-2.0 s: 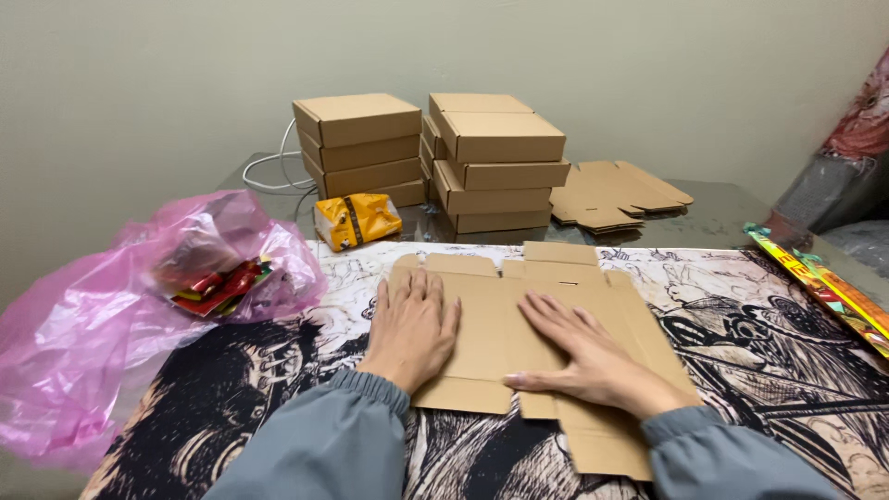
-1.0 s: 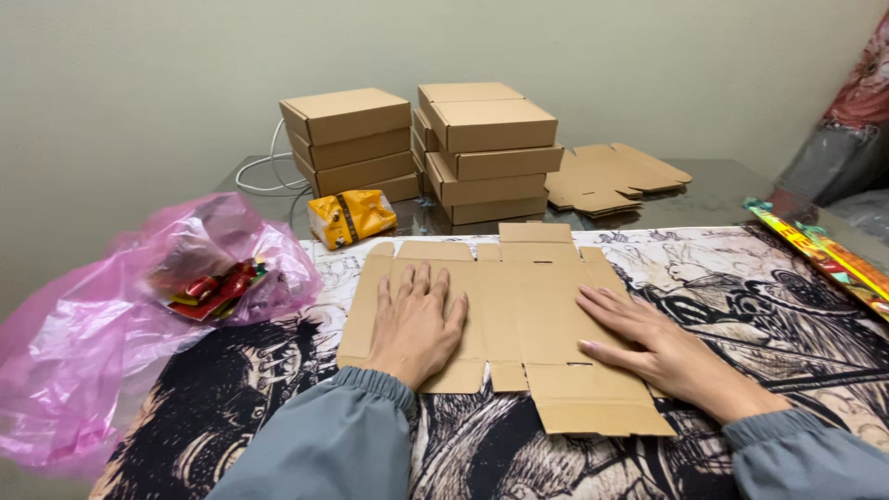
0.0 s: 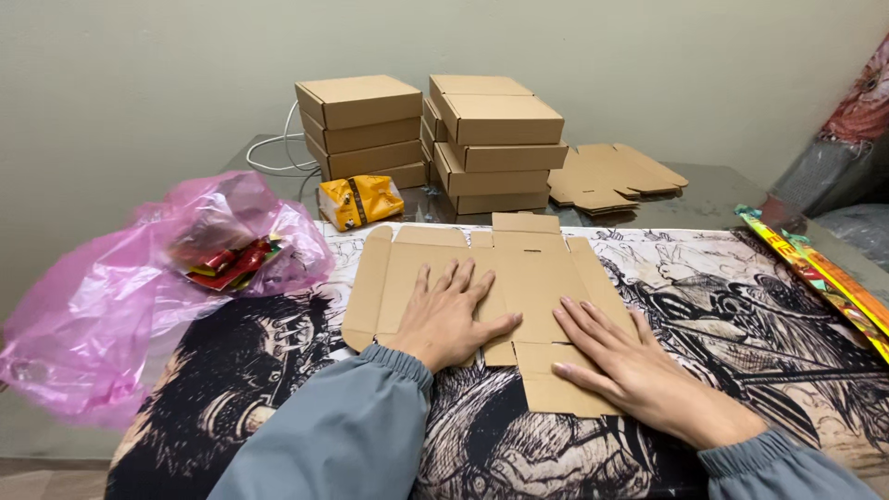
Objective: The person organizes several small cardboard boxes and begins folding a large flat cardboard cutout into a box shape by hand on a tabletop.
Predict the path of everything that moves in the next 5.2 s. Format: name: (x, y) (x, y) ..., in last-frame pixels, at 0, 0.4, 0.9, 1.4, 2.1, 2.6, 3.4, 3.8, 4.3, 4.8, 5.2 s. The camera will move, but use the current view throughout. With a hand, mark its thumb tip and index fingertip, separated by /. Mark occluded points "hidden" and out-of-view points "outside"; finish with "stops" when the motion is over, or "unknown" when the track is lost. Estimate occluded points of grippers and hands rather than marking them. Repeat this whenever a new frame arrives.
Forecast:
flat brown cardboard box cutout: (496, 303) (496, 301) (495, 302) (494, 303) (499, 290) (499, 309) (496, 332) (498, 339) (495, 355) (496, 344) (496, 330)
left hand: (521, 318)/(494, 273) (515, 313)/(493, 272) (520, 318)/(494, 276) (518, 322)/(496, 279) (513, 262)/(497, 236) (516, 282)/(503, 255) (511, 307)/(502, 273) (514, 316)/(505, 279) (507, 332)/(499, 293) (506, 315)/(502, 279) (501, 300)/(497, 269)
right hand: (560, 375)/(550, 307) (524, 347)/(516, 299) (579, 309)/(579, 283) (569, 292)/(568, 264) (533, 242)/(540, 227) (544, 264)/(554, 247) (547, 281)/(560, 263) (553, 291)/(567, 272) (551, 301)/(565, 281) (550, 290)/(561, 271) (545, 280)/(556, 260)

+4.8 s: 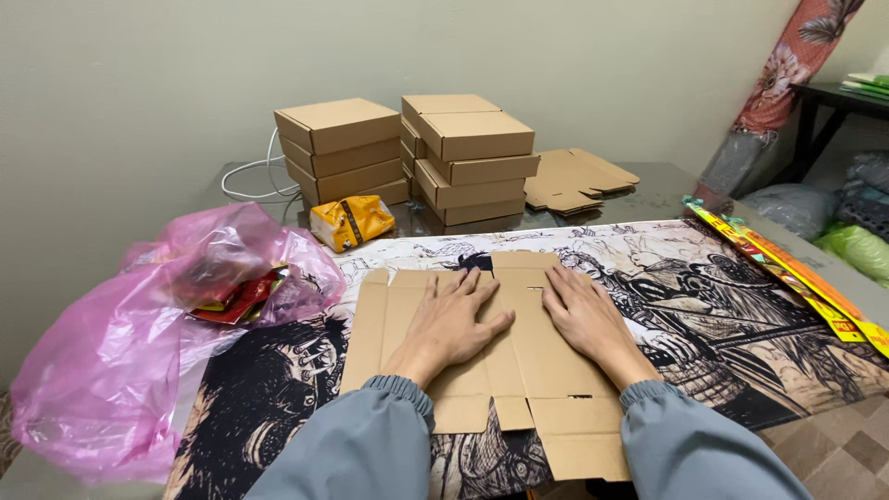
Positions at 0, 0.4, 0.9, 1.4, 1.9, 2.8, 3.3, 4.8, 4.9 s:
flat brown cardboard box cutout: (500, 343) (498, 330) (489, 311) (485, 310) (487, 312) (486, 312) (490, 309) (493, 303) (495, 301)
left hand: (512, 315)/(499, 283) (504, 302)/(493, 273) (494, 280)/(483, 256) (493, 277)/(484, 255) (491, 278)/(483, 258) (489, 278)/(482, 258) (445, 275)/(436, 255) (420, 270)/(409, 249) (404, 266)/(393, 241)
right hand: (542, 288)/(547, 270) (535, 279)/(540, 260) (524, 262)/(528, 246) (510, 264)/(521, 248) (513, 266)/(520, 250) (523, 264)/(545, 255) (546, 265)/(550, 252) (600, 282)/(582, 269) (605, 285)/(595, 270)

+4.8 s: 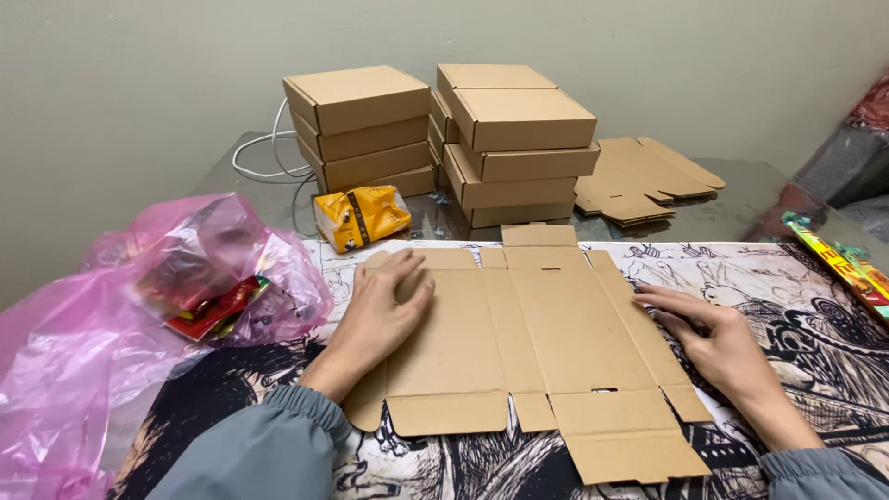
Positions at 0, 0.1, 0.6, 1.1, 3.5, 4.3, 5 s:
flat brown cardboard box cutout: (517, 329) (519, 328) (522, 328) (535, 387) (546, 333) (550, 344) (547, 357)
left hand: (431, 284)/(423, 253) (411, 278)/(404, 244) (366, 328)/(422, 295) (332, 389)/(410, 336) unknown
right hand: (658, 318)/(636, 298) (664, 323)/(653, 301) (671, 340)/(658, 301) (724, 374)/(691, 326) (629, 292)/(629, 274) (634, 287)/(635, 295) (606, 283)/(628, 307)

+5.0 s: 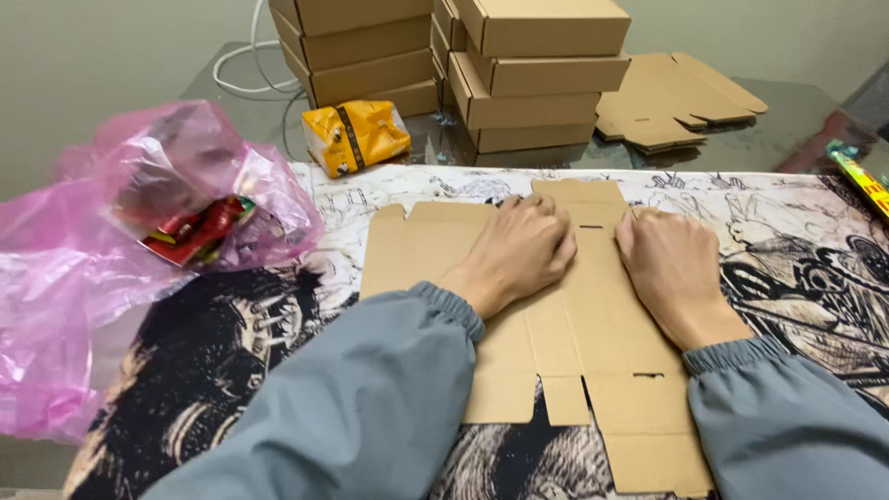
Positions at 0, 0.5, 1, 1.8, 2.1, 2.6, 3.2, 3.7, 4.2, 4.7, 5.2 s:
flat brown cardboard box cutout: (551, 299) (551, 301) (553, 301) (550, 302) (550, 301) (549, 301) (548, 300) (549, 301) (549, 302) (575, 301) (573, 294)
left hand: (571, 240)/(552, 246) (570, 240)/(572, 230) (570, 240)/(573, 226) (573, 238)/(567, 204) (572, 240)/(565, 204) (574, 238)/(565, 199) (571, 240)/(564, 203) (572, 240)/(564, 204) (572, 240)/(564, 205) (540, 250)/(540, 214) (540, 245)/(542, 210)
right hand: (621, 223)/(642, 249) (628, 219)/(648, 252) (604, 225)/(610, 232) (584, 226)/(581, 204) (582, 229)/(578, 202) (573, 233)/(564, 202) (570, 230)/(580, 204) (580, 230)/(606, 206) (578, 231)/(592, 201) (597, 221)/(613, 205) (583, 213)/(589, 204)

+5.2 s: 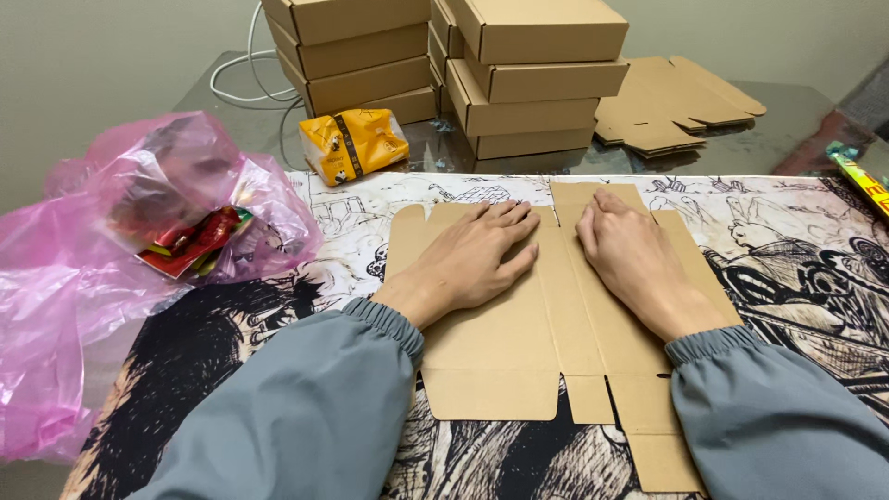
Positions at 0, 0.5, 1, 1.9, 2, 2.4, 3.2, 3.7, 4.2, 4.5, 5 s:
flat brown cardboard box cutout: (574, 299) (574, 300) (575, 299) (614, 300) (615, 299) (613, 298) (610, 298) (613, 299) (612, 298) (603, 283) (604, 284)
left hand: (540, 250)/(541, 214) (541, 249)/(541, 215) (541, 249)/(541, 219) (538, 253)/(543, 242) (538, 255)/(554, 228) (515, 245)/(548, 219) (512, 255)/(503, 244) (493, 257)/(472, 236) (467, 238)/(475, 216) (469, 227)/(474, 197) (470, 201)/(459, 168)
right hand: (582, 217)/(589, 207) (566, 228)/(572, 215) (555, 242)/(554, 234) (580, 242)/(573, 231) (566, 241)/(568, 237) (539, 242)/(545, 226) (520, 241)/(534, 241) (499, 243)/(504, 228) (477, 267)/(465, 245) (474, 252)/(462, 237) (462, 280)/(451, 266)

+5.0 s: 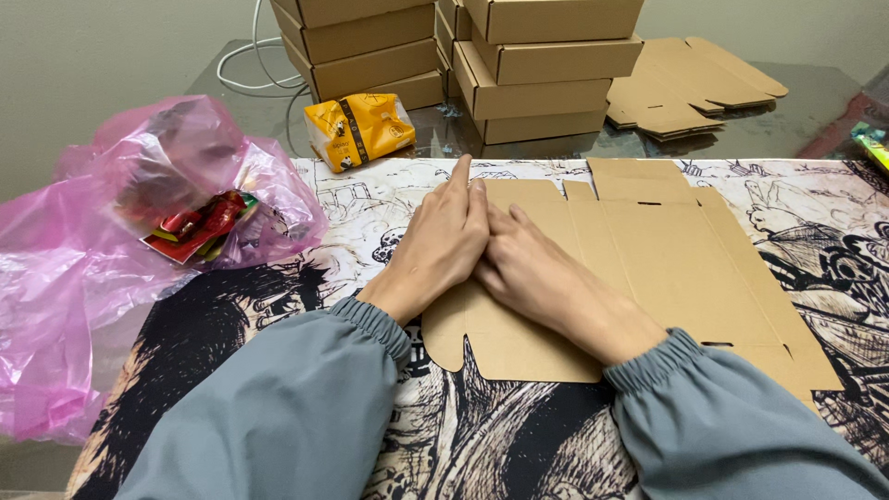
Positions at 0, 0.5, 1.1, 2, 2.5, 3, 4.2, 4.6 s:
flat brown cardboard box cutout: (615, 269) (613, 269) (616, 269) (601, 272) (606, 268) (597, 270) (536, 268) (536, 269)
left hand: (476, 184)/(466, 151) (472, 177)/(469, 159) (508, 195)/(495, 182) (516, 200)/(492, 188) (521, 226)/(493, 193) (551, 266)/(518, 208) (568, 287)/(533, 208) (583, 320)/(541, 212)
right hand: (470, 266)/(458, 253) (425, 341)/(448, 235) (433, 342)/(447, 253) (470, 333)/(462, 248) (548, 340)/(558, 218) (551, 341)/(551, 220) (659, 342)/(627, 232) (712, 350)/(674, 237)

